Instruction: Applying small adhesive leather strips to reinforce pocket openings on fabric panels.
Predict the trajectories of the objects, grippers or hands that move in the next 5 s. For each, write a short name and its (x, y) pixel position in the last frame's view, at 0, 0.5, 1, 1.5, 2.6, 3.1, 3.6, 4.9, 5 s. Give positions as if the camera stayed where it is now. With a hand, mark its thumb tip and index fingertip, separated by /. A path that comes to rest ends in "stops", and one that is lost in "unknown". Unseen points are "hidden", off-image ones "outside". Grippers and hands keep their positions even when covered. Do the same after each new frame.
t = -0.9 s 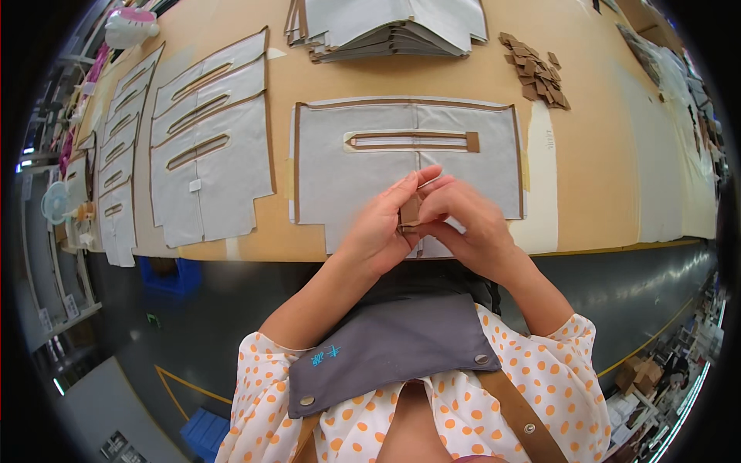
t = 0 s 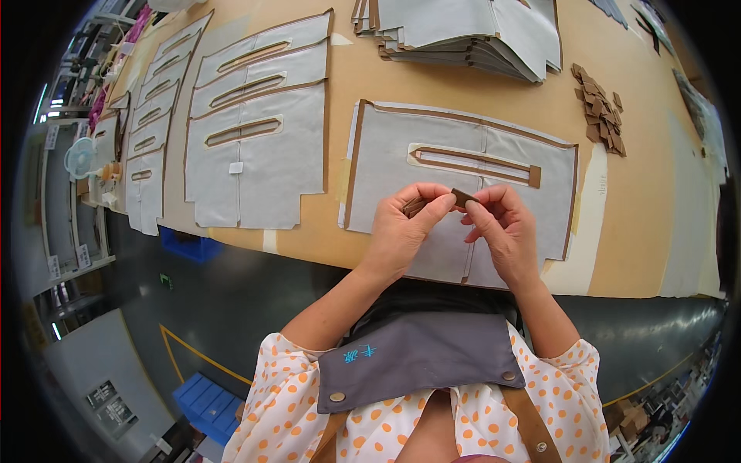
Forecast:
small brown leather tab: (463, 199) (436, 206) (412, 162) (414, 157) stops
small bunch of brown leather tabs: (413, 207) (388, 209) (362, 157) (369, 143) (369, 143) (371, 139) (374, 142) hidden hidden
left hand: (450, 201)/(451, 193) (426, 212)/(432, 198) (398, 163)/(399, 163) (400, 153)/(396, 155) (397, 151)/(394, 151) (398, 148)/(394, 148) (400, 150)/(394, 150) (399, 162)/(397, 145) (401, 166)/(401, 147)
right hand: (470, 206)/(470, 200) (445, 201)/(447, 196) (438, 205)/(438, 187) (437, 222)/(427, 198) (437, 220)/(427, 199) (435, 223)/(424, 193) (417, 222)/(413, 168) (459, 211)/(463, 166) (480, 207)/(487, 165)

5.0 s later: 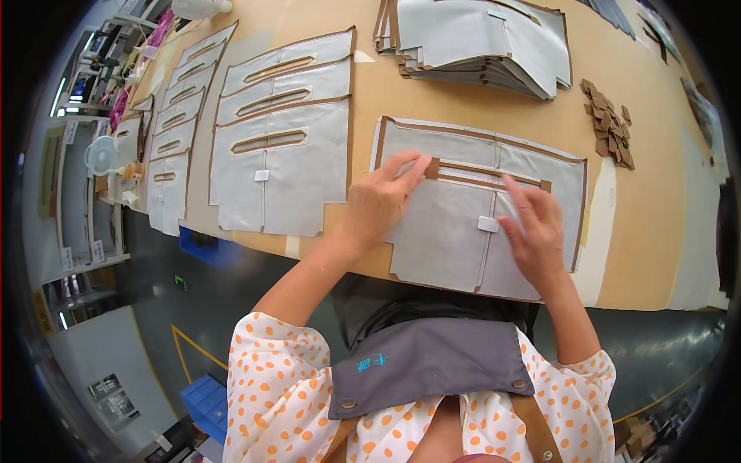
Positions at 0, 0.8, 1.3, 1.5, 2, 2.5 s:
left hand: (423, 179)/(424, 161) (421, 196)/(437, 171) (415, 197)/(434, 168) (414, 199)/(433, 169) (413, 193)/(429, 164) (413, 185)/(423, 158)
right hand: (496, 220)/(504, 180) (544, 224)/(552, 191) (537, 227)/(550, 190) (537, 229)/(550, 190) (559, 210)/(572, 181) (583, 170)/(587, 164)

